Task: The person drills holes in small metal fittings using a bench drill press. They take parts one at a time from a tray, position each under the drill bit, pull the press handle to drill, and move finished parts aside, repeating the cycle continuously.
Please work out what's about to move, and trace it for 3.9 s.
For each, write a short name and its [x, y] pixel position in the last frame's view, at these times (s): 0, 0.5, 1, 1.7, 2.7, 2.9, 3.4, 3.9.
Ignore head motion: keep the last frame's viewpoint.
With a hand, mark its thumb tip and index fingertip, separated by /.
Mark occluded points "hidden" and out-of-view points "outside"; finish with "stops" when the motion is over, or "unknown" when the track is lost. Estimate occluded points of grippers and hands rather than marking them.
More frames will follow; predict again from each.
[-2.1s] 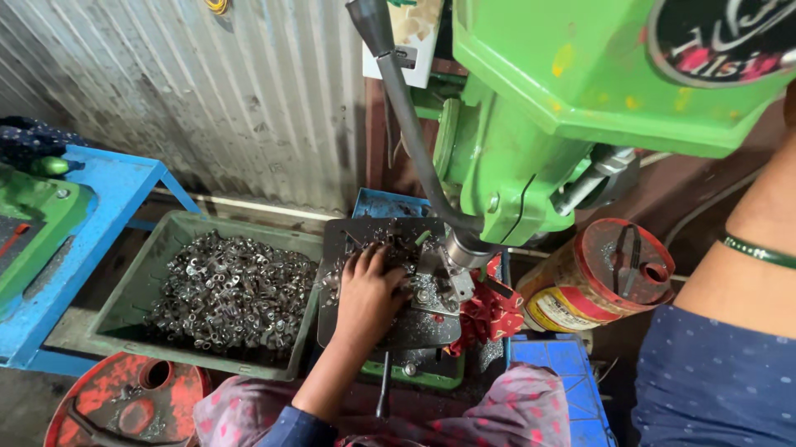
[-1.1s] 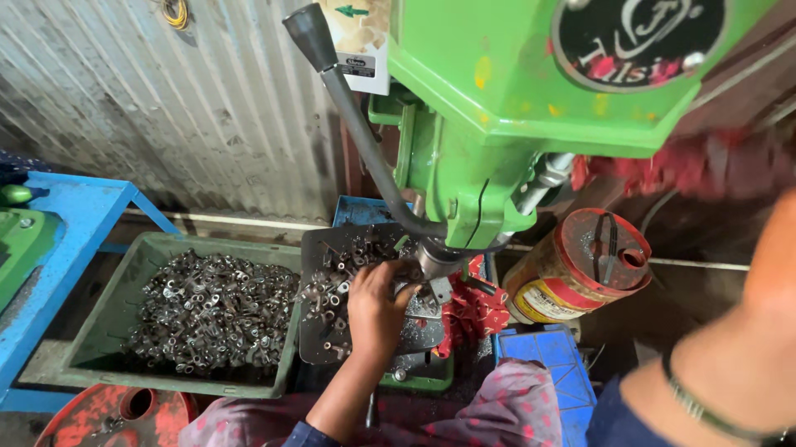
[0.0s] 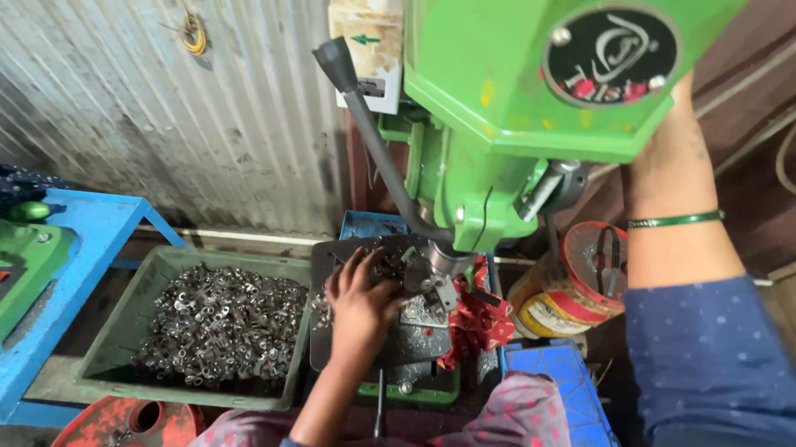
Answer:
drill press feed handle wrapped in red cloth: hidden hidden hidden hidden [669, 197] [641, 234] [682, 141] hidden
small metal fitting: hidden hidden [365, 236] [411, 284] hidden hidden hidden hidden
left hand: [401, 300]/[392, 288] [366, 244]/[359, 238] [377, 245]/[365, 230] [418, 289]/[405, 278] [429, 315]/[412, 268] [429, 315]/[411, 269] [383, 293]/[376, 273] [408, 273]/[399, 290]
right hand: [676, 18]/[663, 50] [640, 10]/[630, 40] [625, 35]/[616, 64] [641, 28]/[629, 59] outside/[771, 252] outside/[750, 343] outside/[781, 162] outside/[689, 16]

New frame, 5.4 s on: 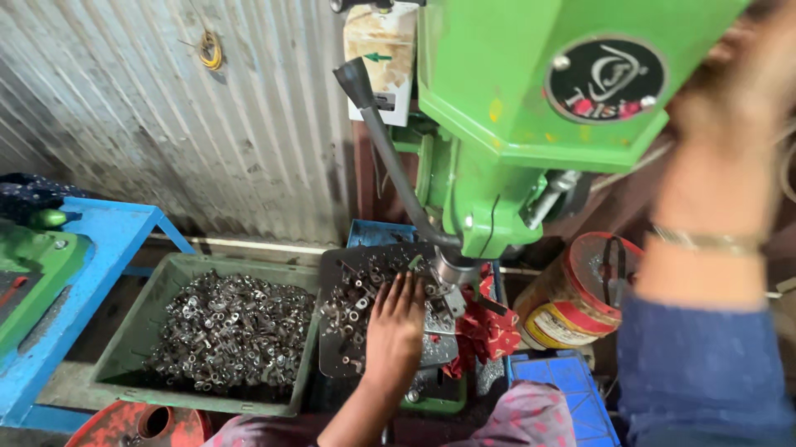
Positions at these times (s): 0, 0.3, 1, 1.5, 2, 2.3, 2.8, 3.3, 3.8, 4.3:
drill press feed handle wrapped in red cloth: hidden [666, 241] [674, 201] [684, 131] [677, 131] [679, 138] [680, 142] [646, 247] [649, 251] [670, 162]
small metal fitting: hidden hidden hidden hidden hidden [430, 319] [421, 296] [426, 296] hidden hidden
left hand: [414, 313]/[414, 277] [429, 329]/[413, 278] [393, 309]/[383, 276] [342, 290]/[352, 282] [435, 330]/[436, 317] [431, 329]/[426, 303] [427, 308]/[417, 281] [425, 304]/[414, 287] [413, 300]/[406, 294] [404, 303]/[402, 302]
right hand: [739, 35]/[723, 74] outside/[766, 329] outside/[775, 233] outside/[774, 81] outside/[779, 96] outside/[786, 113] outside/[786, 151] outside/[758, 328] outside/[761, 344] [771, 157]/[752, 174]

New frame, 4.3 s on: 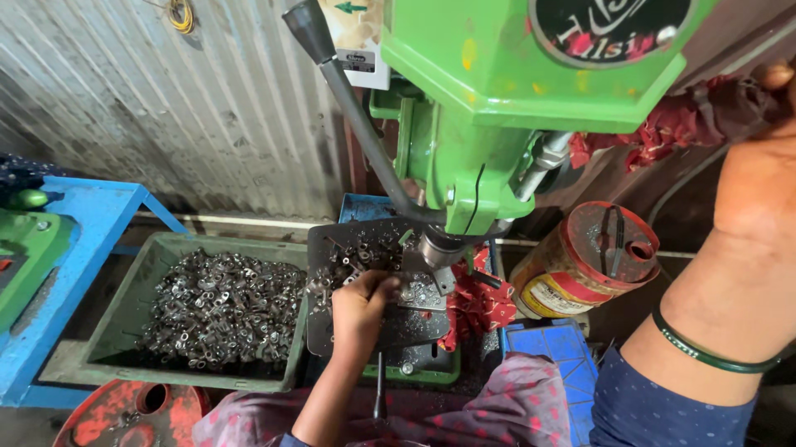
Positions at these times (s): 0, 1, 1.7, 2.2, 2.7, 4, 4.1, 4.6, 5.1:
drill press feed handle wrapped in red cloth: [684, 122] [655, 209] [662, 164] [671, 136] [679, 108] [634, 235] [635, 236] [689, 57] [695, 59]
left hand: [395, 280]/[394, 278] [416, 304]/[403, 260] [409, 279]/[402, 258] [333, 287]/[308, 280] [395, 283]/[392, 265] [405, 275]/[386, 242] [393, 273]/[369, 238] [392, 257]/[385, 262] [391, 275]/[391, 265]
right hand: outside/[778, 134] [791, 307]/[755, 308] [773, 239]/[741, 247] unknown

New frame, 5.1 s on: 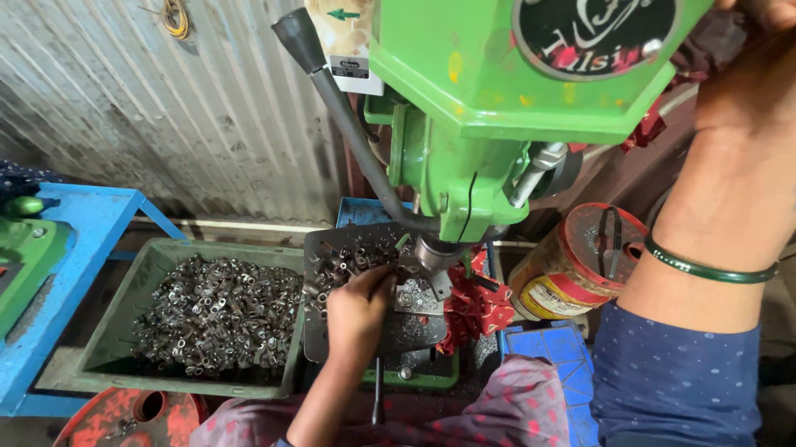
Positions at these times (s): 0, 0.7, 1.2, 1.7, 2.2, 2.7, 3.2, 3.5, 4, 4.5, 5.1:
drill press feed handle wrapped in red cloth: [690, 60] [697, 57] [655, 210] [638, 229] [683, 116] [674, 120] [682, 117] [682, 114] [679, 127] [667, 178] [624, 236]
small metal fitting: [402, 269] [412, 283] [412, 275] [412, 272] hidden hidden hidden hidden hidden hidden hidden
small metal fitting: hidden hidden hidden hidden hidden hidden [343, 284] [402, 289] [415, 275] stops
left hand: [390, 280]/[390, 270] [411, 294]/[405, 283] [403, 284]/[406, 271] [403, 283]/[404, 270] [311, 284]/[293, 262] [348, 297]/[334, 276] [341, 302]/[329, 289] [402, 299]/[396, 279] [416, 285]/[407, 270] [408, 288]/[406, 276] [406, 284]/[403, 272]
right hand: [781, 2]/[758, 12] [762, 16]/[741, 21] [788, 251]/[766, 258] [788, 333]/[747, 338] [762, 103]/[743, 134] [765, 68]/[752, 101] [769, 86]/[759, 115] [773, 106]/[762, 134] [783, 134]/[775, 161] [795, 236]/[783, 255] [764, 324]/[750, 337]

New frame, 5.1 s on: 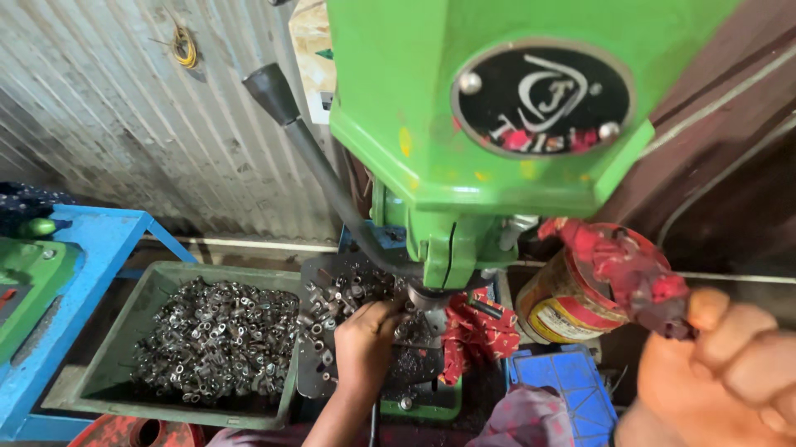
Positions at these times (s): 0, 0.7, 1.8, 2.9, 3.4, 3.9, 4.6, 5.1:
drill press feed handle wrapped in red cloth: [628, 273] [677, 190] [650, 251] hidden hidden [686, 147] [636, 268] [640, 264]
left hand: [402, 315]/[399, 303] [397, 303]/[395, 307] [414, 341]/[398, 290] [313, 311]/[288, 285] [350, 312]/[340, 280] [370, 316]/[358, 301] [405, 329]/[401, 294] [397, 329]/[377, 284]
right hand: [785, 380]/[770, 391] outside/[786, 244] outside/[773, 331] unknown

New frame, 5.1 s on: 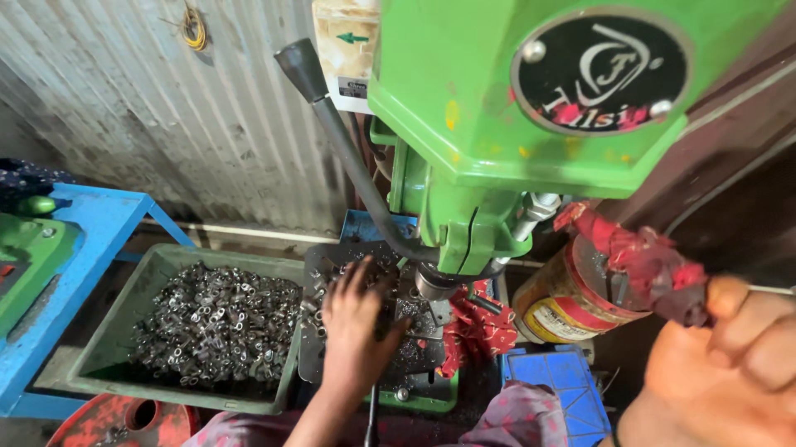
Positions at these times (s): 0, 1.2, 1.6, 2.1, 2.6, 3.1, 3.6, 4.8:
drill press feed handle wrapped in red cloth: [647, 261] [679, 174] [640, 264] [675, 202] [684, 176] [694, 147] [705, 152] [644, 265]
small metal fitting: hidden hidden hidden hidden hidden [356, 252] [409, 298] [406, 298]
left hand: [401, 318]/[383, 273] [400, 309]/[403, 286] [406, 320]/[402, 282] [393, 303]/[399, 287] [350, 272]/[337, 260] [359, 256]/[354, 249] [407, 307]/[401, 295] [398, 305]/[395, 296]
right hand: outside/[771, 380] outside outside/[766, 402] outside/[782, 307] unknown

